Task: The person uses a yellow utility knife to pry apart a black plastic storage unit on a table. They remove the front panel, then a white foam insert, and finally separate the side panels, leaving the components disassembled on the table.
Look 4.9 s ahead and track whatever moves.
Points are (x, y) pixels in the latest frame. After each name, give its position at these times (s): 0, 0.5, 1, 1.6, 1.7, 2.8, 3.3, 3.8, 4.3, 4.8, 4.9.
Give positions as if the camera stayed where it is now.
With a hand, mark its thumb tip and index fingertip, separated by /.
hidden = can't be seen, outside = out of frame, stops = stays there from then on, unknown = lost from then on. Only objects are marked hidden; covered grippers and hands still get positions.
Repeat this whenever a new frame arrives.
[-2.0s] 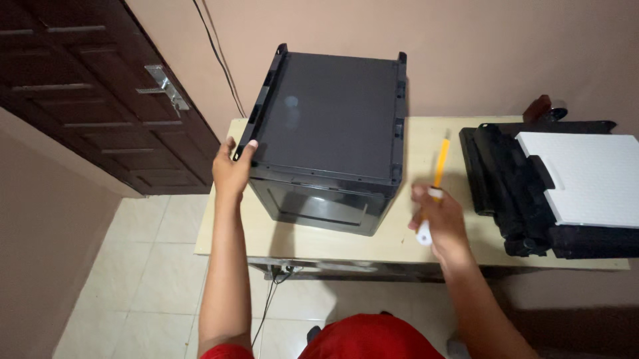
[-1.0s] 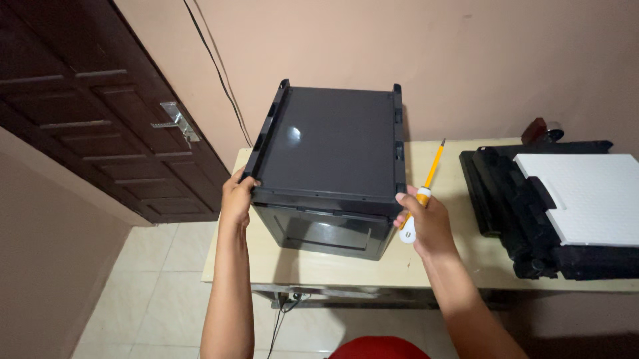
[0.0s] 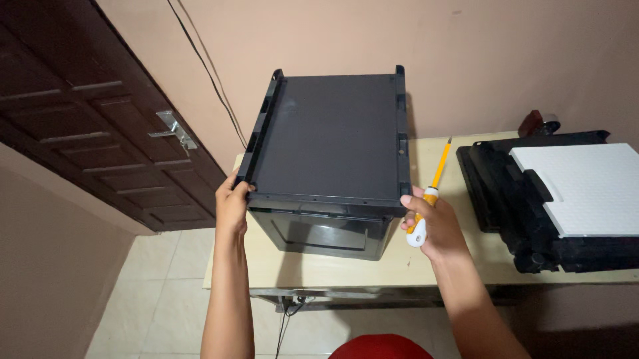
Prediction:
yellow screwdriver-like tool with white handle: (430, 195) (463, 216) (546, 264) outside outside (604, 281) (599, 313) (456, 296) (428, 245) (430, 230) (434, 229)
matte black plastic panel with slotted rails: (329, 139) (367, 143) (472, 153) outside outside (630, 197) (580, 194) stops
glossy black plastic panel with recessed rectangle: (321, 234) (321, 234) (321, 234) (321, 234) (321, 234) (321, 234) (321, 234) (321, 234) (333, 233) (338, 229) (337, 229)
left hand: (249, 187)/(249, 165) (279, 183)/(276, 157) (338, 171)/(336, 156) (371, 191)/(357, 172) (371, 191)/(357, 172) (374, 197)/(357, 176) (376, 204)/(363, 176) (278, 209)/(239, 191) (286, 235)/(267, 215) (292, 239)/(265, 217) (291, 241)/(264, 220)
right hand: (407, 200)/(411, 189) (439, 224)/(447, 222) (519, 261)/(528, 257) (622, 297)/(628, 303) (625, 299)/(632, 305) (582, 255)/(583, 263) (577, 284)/(586, 288) (441, 294)/(443, 286) (412, 247)/(416, 231) (422, 234)/(418, 226) (428, 234)/(424, 226)

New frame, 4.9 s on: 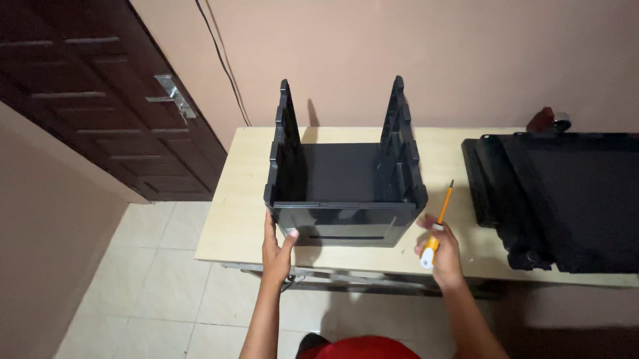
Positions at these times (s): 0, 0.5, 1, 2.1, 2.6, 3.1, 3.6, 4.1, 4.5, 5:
yellow screwdriver-like tool with white handle: (437, 228) (443, 235) (443, 237) (444, 245) stops
left hand: (295, 231)/(269, 208) (293, 238)/(260, 217) (286, 233)/(257, 204) (293, 221)/(288, 211) (297, 221)/(289, 212) (294, 218)/(287, 208) (295, 221)/(292, 206) (294, 219)/(285, 206) (295, 216)/(285, 206) (290, 216)/(282, 207)
right hand: (432, 233)/(427, 224) (442, 243)/(447, 228) (443, 246)/(452, 231) (396, 225)/(399, 210) (397, 224)/(405, 217) (397, 219)/(406, 217) (397, 218)/(405, 213) (389, 217)/(398, 210) (390, 216)/(400, 209) (388, 211)/(395, 204)

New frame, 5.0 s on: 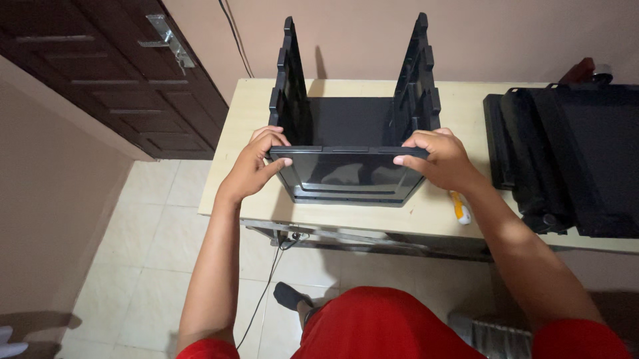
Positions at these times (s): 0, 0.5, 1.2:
glossy black plastic panel with recessed rectangle: (347, 173) (351, 158) (363, 62)
left hand: (290, 164)/(281, 153) (286, 155)/(280, 125) (282, 146)/(279, 122)
right hand: (397, 160)/(405, 153) (407, 140)/(411, 136) outside

